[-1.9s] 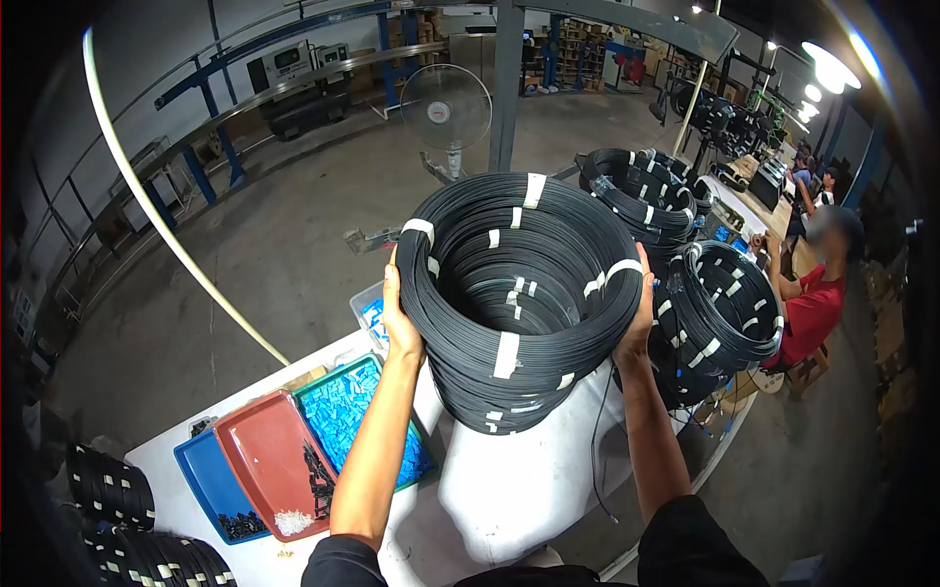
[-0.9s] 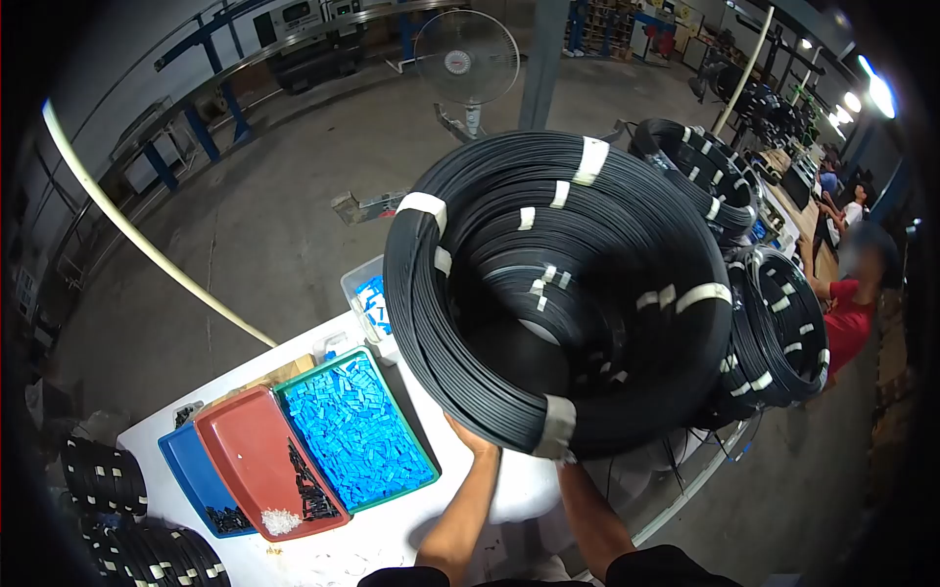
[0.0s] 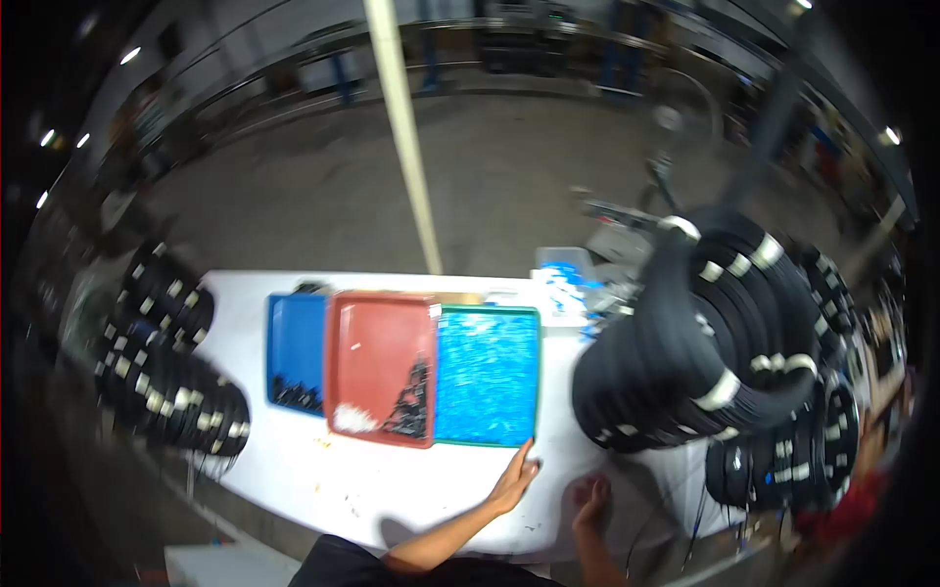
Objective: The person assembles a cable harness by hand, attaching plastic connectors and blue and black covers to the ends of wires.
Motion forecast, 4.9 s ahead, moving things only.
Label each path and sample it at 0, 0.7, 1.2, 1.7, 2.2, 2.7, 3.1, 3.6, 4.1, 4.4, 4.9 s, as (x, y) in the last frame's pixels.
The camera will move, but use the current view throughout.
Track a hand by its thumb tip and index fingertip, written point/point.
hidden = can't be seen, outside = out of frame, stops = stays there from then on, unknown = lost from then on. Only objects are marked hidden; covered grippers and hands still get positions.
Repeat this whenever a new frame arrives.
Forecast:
taped black cable coil: hidden (133, 392) (131, 393) (130, 394) (259, 490) (358, 539) (382, 537) (376, 524) stops
left hand: (534, 464)/(525, 439) (186, 477)/(183, 472) (138, 413)/(132, 442) (143, 427)/(130, 443) (269, 537)/(229, 519) (335, 559)/(308, 515) (343, 536)/(331, 502) (344, 509)/(336, 474) (344, 503)/(337, 469) (346, 499)/(346, 464) (353, 487)/(365, 465)
right hand: (600, 480)/(598, 475) (239, 414)/(239, 411) (152, 351)/(159, 325) (154, 353)/(153, 325) (305, 472)/(302, 418) (415, 533)/(419, 505) (438, 541)/(451, 516) (410, 475)/(412, 470) (386, 459)/(387, 454) (401, 462)/(400, 458) (393, 461)/(392, 454)

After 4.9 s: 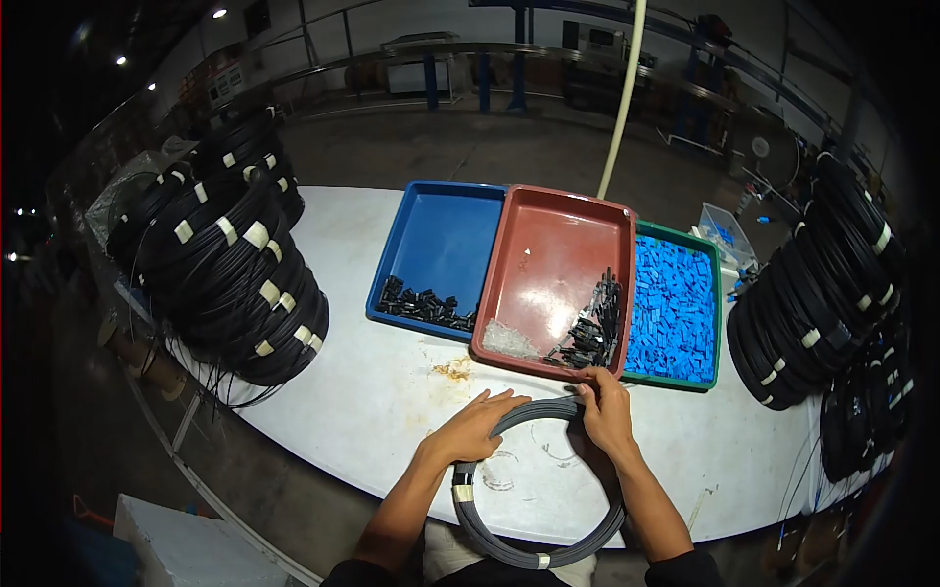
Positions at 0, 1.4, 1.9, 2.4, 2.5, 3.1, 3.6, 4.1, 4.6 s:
taped black cable coil: (539, 483) (526, 470) (530, 468) (527, 459) (524, 454) (526, 458) (535, 463) (535, 439) (543, 481)
small black connector cover: hidden hidden hidden hidden hidden (409, 280) (419, 309) (432, 305) (514, 342)
left hand: (493, 436)/(527, 398) (392, 282)/(407, 273) (397, 282)/(402, 274) (403, 286)/(406, 281) (398, 287)/(403, 280) (418, 281)/(411, 265) (433, 314)/(427, 302) (437, 297)/(434, 292) (517, 347)/(512, 334)
right hand: (583, 385)/(583, 375) (480, 343)/(488, 344) (480, 344)/(488, 346) (481, 345)/(487, 345) (479, 347)/(486, 347) (479, 351)/(478, 344) (483, 352)/(484, 346) (484, 327)/(486, 328) (576, 361)/(578, 364)

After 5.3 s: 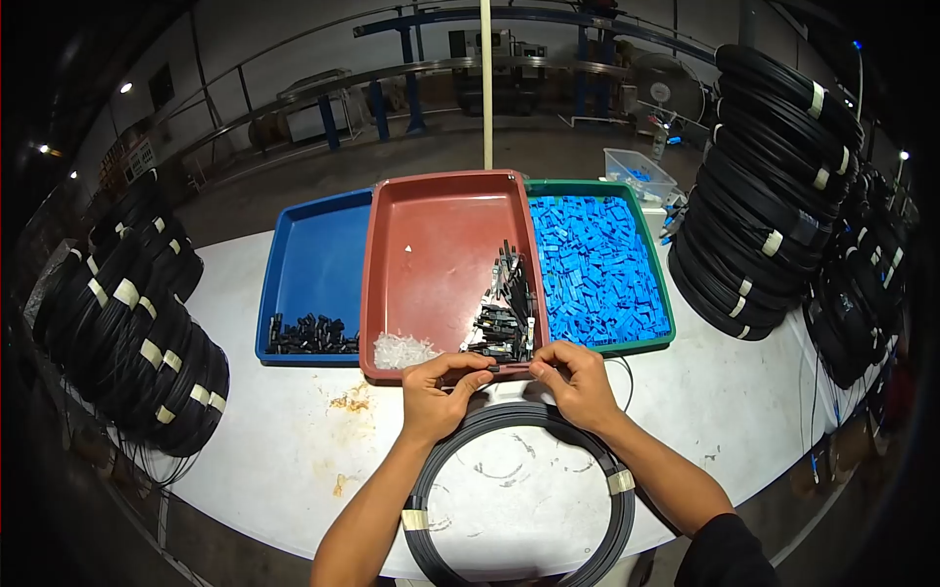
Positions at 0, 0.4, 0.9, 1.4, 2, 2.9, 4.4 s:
small black connector cover: (491, 368) (498, 372) (504, 380) (509, 378) (502, 394) hidden hidden
black and white plastic connector: hidden hidden hidden hidden hidden (473, 300) (510, 344)
left hand: (487, 369)/(486, 360) (492, 379)/(490, 369) (496, 385)/(497, 376) (498, 384)/(498, 375) (502, 396)/(502, 386) (473, 309)/(478, 291) (498, 351)/(511, 333)
right hand: (532, 366)/(538, 368) (533, 372)/(539, 373) (530, 377)/(536, 379) (528, 377)/(534, 374) (519, 401)/(516, 388) (523, 400)/(518, 389) (524, 387)/(520, 376)

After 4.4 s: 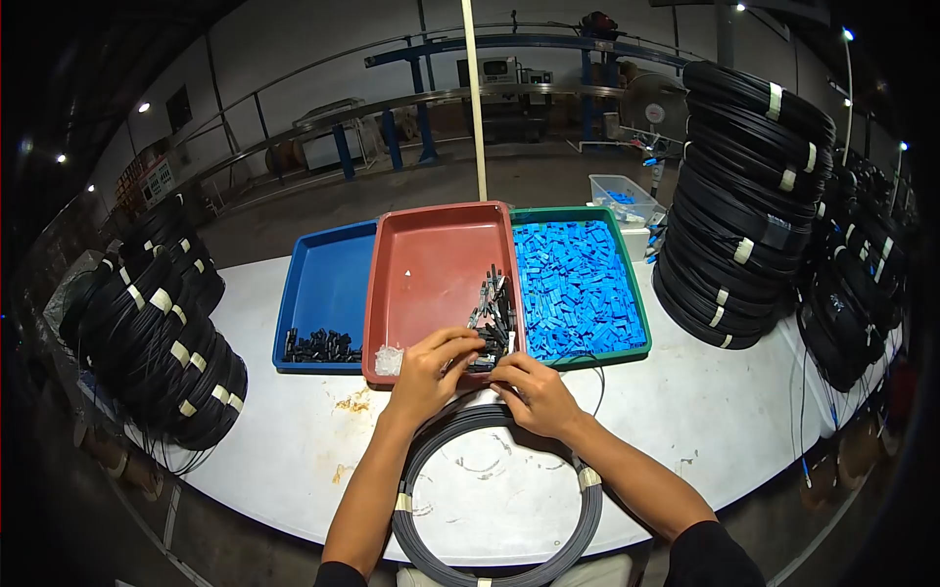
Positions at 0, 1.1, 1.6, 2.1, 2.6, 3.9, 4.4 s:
black and white plastic connector: (482, 349) (469, 365) (467, 378) (481, 376) stops
left hand: (472, 356)/(482, 340) (471, 366)/(470, 352) (477, 385)/(460, 376) (478, 385)/(479, 372) (479, 386)/(485, 361) (475, 390)/(473, 381) (476, 391)/(474, 382)

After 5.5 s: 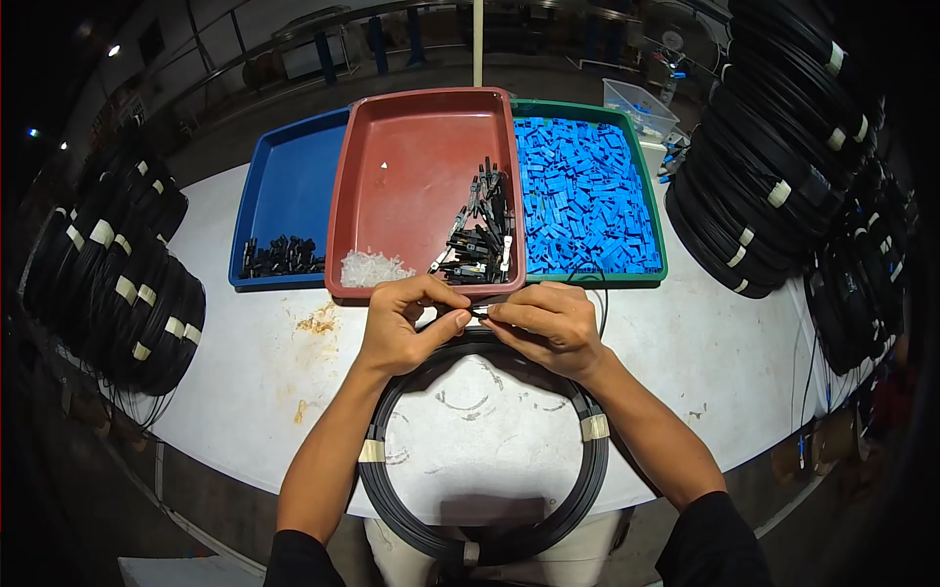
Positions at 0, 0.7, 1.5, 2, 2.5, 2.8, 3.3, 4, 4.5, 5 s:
black and white plastic connector: (477, 311) (474, 315) (458, 304) (483, 318) (490, 316) (491, 313) (489, 312) (486, 317) (488, 311) (494, 323)
left hand: (465, 318)/(464, 306) (467, 324)/(467, 307) (468, 312)/(463, 296) (485, 325)/(485, 308) (484, 324)/(487, 305) (483, 326)/(491, 312) (485, 329)/(491, 316) (476, 316)/(483, 321) (482, 319)/(482, 309) (484, 328)/(487, 316)
right hand: (492, 325)/(496, 315) (490, 326)/(496, 315) (512, 307)/(509, 282) (509, 324)/(505, 312) (505, 331)/(507, 324) (504, 318)/(506, 307) (503, 325)/(508, 312) (496, 341)/(501, 329) (504, 325)/(503, 313) (510, 336)/(508, 330)

